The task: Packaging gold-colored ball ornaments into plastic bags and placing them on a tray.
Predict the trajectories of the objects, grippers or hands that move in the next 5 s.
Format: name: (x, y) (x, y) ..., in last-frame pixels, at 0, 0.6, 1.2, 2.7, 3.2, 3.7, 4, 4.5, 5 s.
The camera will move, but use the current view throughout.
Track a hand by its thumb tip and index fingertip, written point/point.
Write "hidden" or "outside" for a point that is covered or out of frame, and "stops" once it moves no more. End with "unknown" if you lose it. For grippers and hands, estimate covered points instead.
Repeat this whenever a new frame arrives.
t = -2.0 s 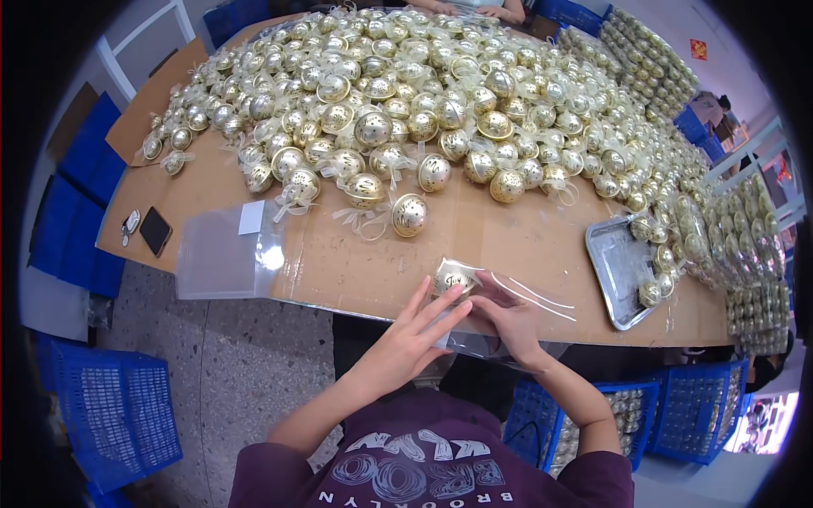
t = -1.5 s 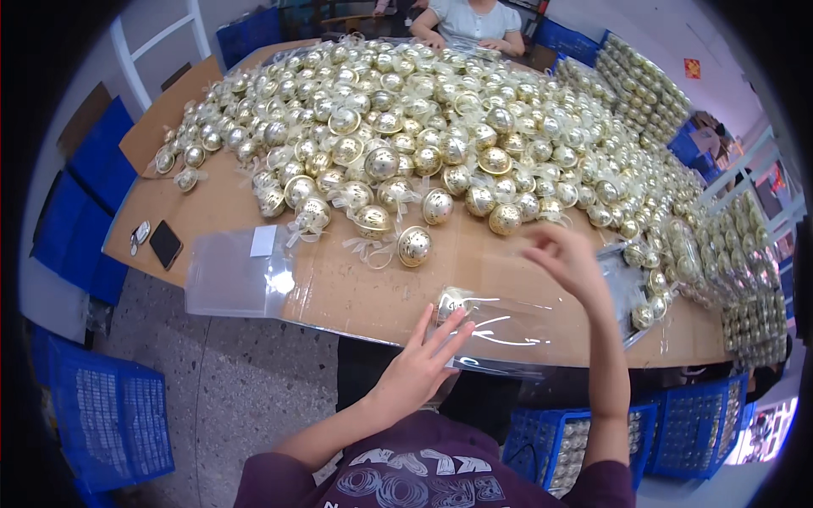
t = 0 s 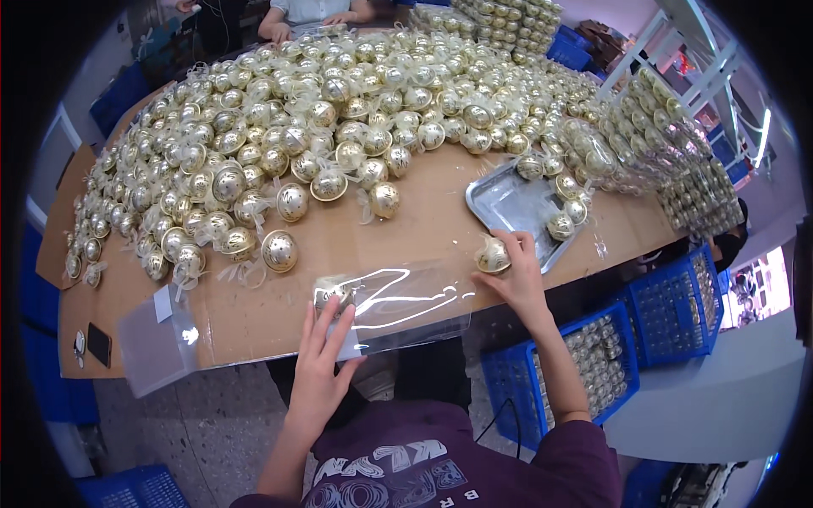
gold ball ornament: (492, 255) (415, 327) hidden hidden hidden hidden hidden hidden hidden
gold ball ornament: (384, 199) (384, 199) (391, 199) (420, 308) (377, 285) (375, 287) (364, 282) (367, 283) hidden
gold ball ornament: hidden hidden hidden (369, 178) (369, 178) (398, 188) (471, 252) (485, 280) (384, 330)
left hand: (358, 362)/(352, 311) (361, 361)/(354, 310) (360, 360)/(367, 316) (393, 355)/(390, 300) (397, 353)/(388, 302) (398, 352)/(389, 301) (388, 329)/(378, 299) (383, 306)/(373, 299) (392, 312)/(372, 292)
right hand: (479, 275)/(494, 233) (432, 342)/(416, 302) (397, 219)/(392, 184) (430, 325)/(420, 285) (435, 220)/(421, 198) (408, 210)/(401, 169) (463, 272)/(474, 233) (474, 310)/(476, 265) (405, 340)/(385, 307)

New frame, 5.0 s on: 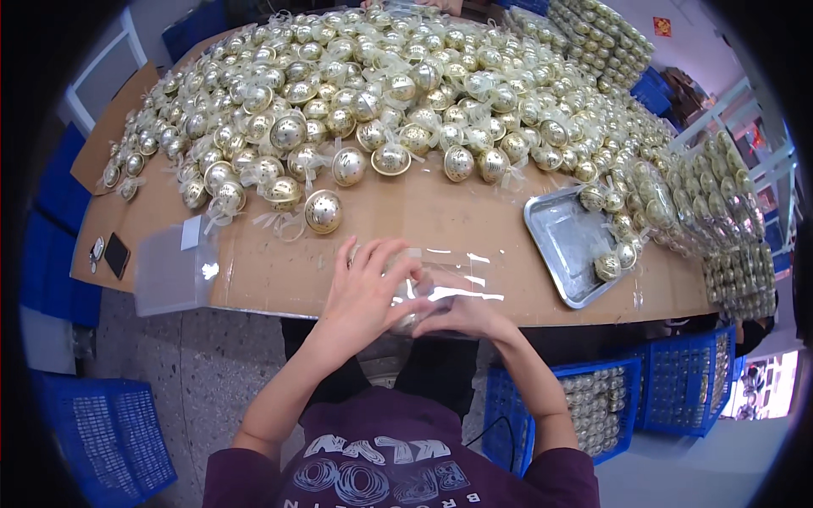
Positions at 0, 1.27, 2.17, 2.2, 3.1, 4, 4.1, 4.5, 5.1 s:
clear plastic box: (429, 292) (436, 291) (438, 293) (437, 294) (409, 284) (434, 266) (440, 267) (430, 251) (425, 260)
gold ball ornament: hidden (395, 275) (405, 268) (405, 269) (356, 258) hidden hidden hidden hidden
gold ball ornament: (625, 254) (625, 254) (523, 297) (525, 295) (441, 310) hidden hidden hidden hidden
left hand: (423, 303)/(410, 277) (408, 298)/(428, 276) (416, 296)/(437, 275) (416, 296)/(437, 275) (441, 329)/(457, 270) (417, 243)/(400, 233) (421, 244)/(397, 243) (414, 223)/(369, 212) (415, 231)/(369, 218)
right hand: (427, 333)/(417, 296) (556, 260)/(571, 250) (534, 310)/(530, 270) (537, 311)/(530, 270) (466, 320)/(461, 292) (498, 268)/(488, 260) (499, 263)/(497, 262) (465, 244)/(469, 223) (453, 248)/(461, 237)

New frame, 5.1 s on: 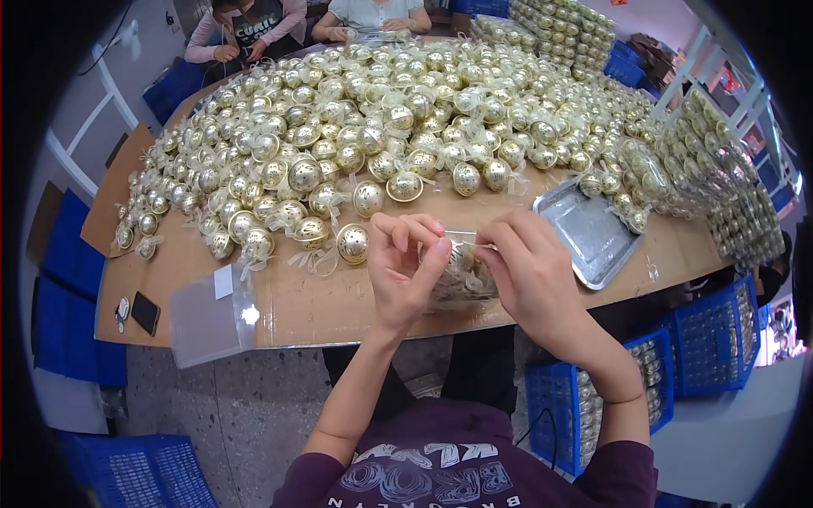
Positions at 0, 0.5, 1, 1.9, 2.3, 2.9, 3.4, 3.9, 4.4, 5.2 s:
clear plastic box: (457, 269) (477, 272) (470, 290) (641, 154) (648, 155) (651, 158) (653, 167) stops
clear plastic box with label: hidden hidden hidden hidden hidden hidden hidden (288, 330) (379, 329) (422, 246)
flat clear plastic box with label: hidden hidden hidden hidden hidden hidden hidden hidden (366, 340) (348, 312)
left hand: (445, 245)/(403, 241) (460, 250)/(454, 212) (452, 311)/(450, 281) (405, 232)/(396, 204) (276, 301)/(268, 285) (229, 330)/(221, 327) (252, 349)/(228, 325) (313, 380)/(315, 365) (405, 379)/(419, 365) (395, 263)/(375, 255)
right hand: (481, 253)/(486, 243) (494, 242)/(492, 245) (485, 299)/(487, 273) (641, 168)/(658, 148) (639, 168)/(639, 153) (630, 180)/(629, 172) (637, 165)/(637, 162) (446, 286)/(407, 296) (410, 322)/(411, 255) (467, 234)/(465, 194)

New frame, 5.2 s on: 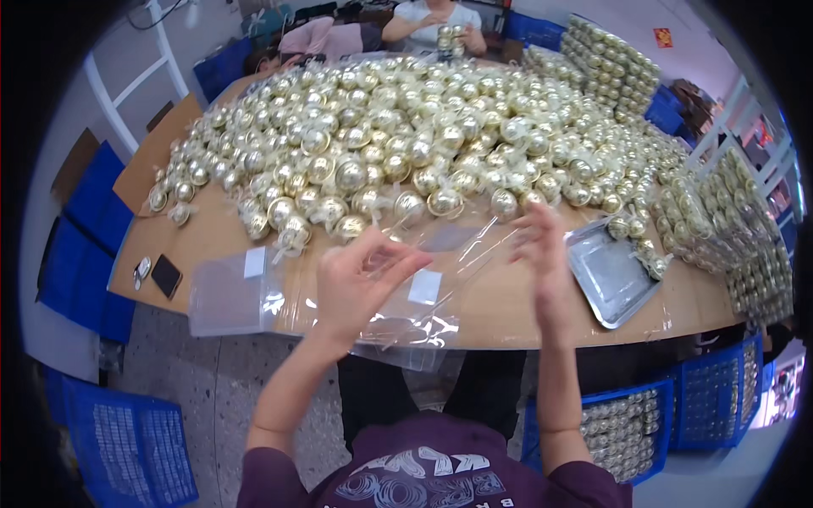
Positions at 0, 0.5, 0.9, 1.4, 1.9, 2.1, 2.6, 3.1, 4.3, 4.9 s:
clear plastic box with label: (457, 260) (513, 254) (519, 269) (520, 293) (537, 303) (539, 304) (540, 304) (538, 323) (483, 320) (489, 318)
gold ball ornament: (532, 202) (532, 202) (532, 202) (532, 202) (532, 202) (532, 202) (532, 202) (532, 202) (550, 291) (555, 288)
left hand: (431, 272)/(413, 261) (473, 250)/(473, 219) (518, 277)/(501, 245) (515, 264)/(492, 238) (529, 291)/(495, 241) (531, 293)/(502, 241) (536, 296)/(507, 246) (527, 309)/(533, 268) (422, 303)/(417, 276) (439, 302)/(423, 264)
right hand: (501, 256)/(504, 219) (587, 241)/(554, 247) (579, 269)/(566, 253) (557, 274)/(567, 251) (559, 306)/(564, 278) (553, 309)/(559, 289) (556, 314)/(563, 298) (559, 311)/(565, 312) (551, 325)/(562, 275) (545, 309)/(556, 265)

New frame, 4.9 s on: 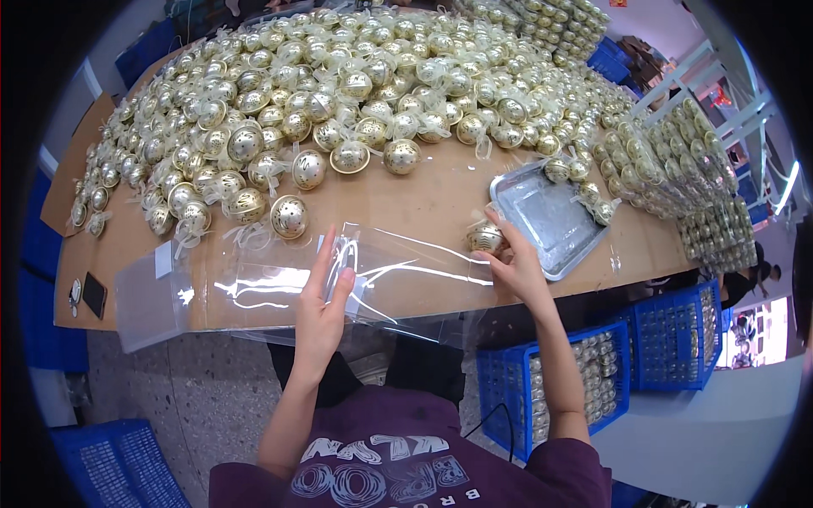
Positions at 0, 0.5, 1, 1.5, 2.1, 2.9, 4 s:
gold ball ornament: (485, 240) (395, 278) (356, 258) (359, 253) (356, 251) (357, 252) (347, 250)
gold ball ornament: hidden hidden hidden hidden (467, 146) (450, 318) (348, 298)
left hand: (349, 271)/(328, 231) (360, 286)/(349, 253) (362, 290)/(372, 259) (364, 291)/(373, 258) (362, 289)/(371, 258) (358, 284)/(369, 253) (370, 296)/(360, 263)
right hand: (477, 263)/(486, 214) (408, 313)/(406, 264) (386, 278)/(382, 246) (493, 164)/(492, 142) (469, 169)/(464, 129) (468, 332)/(454, 290) (441, 150)/(428, 120)

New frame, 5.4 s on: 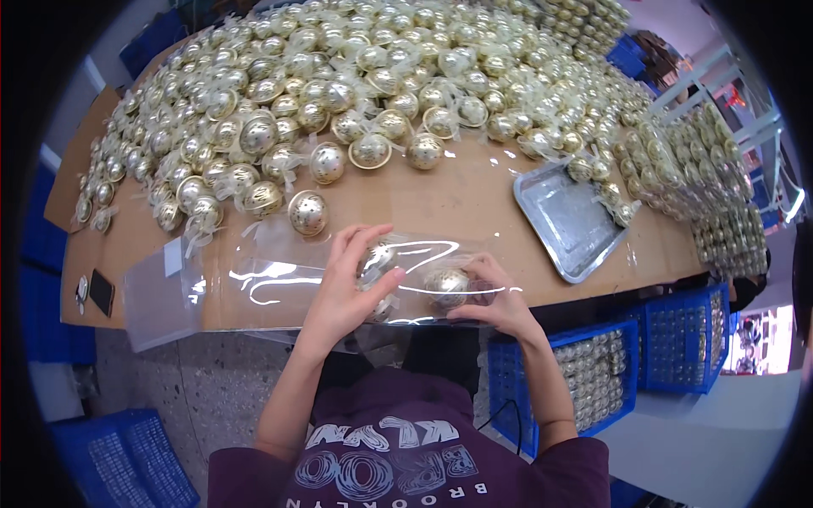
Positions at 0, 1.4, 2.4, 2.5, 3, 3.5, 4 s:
gold ball ornament: (447, 287) (419, 256) (409, 250) (416, 248) (410, 252) stops
gold ball ornament: hidden (483, 147) (409, 305) (416, 304) (406, 303) stops
gold ball ornament: (426, 150) (426, 150) (426, 150) (426, 150) (514, 218) (494, 278) (448, 260)
left hand: (398, 275)/(386, 228) (426, 277)/(427, 267) (439, 292)/(419, 263) (441, 289)/(422, 260) (433, 289)/(416, 252) (434, 286)/(423, 236) (435, 286)/(433, 239)
right hand: (454, 317)/(455, 270) (473, 164)/(482, 129) (482, 242)/(476, 217) (429, 164)/(447, 130) (500, 247)/(518, 198) (489, 301)/(505, 260) (452, 285)/(463, 248)

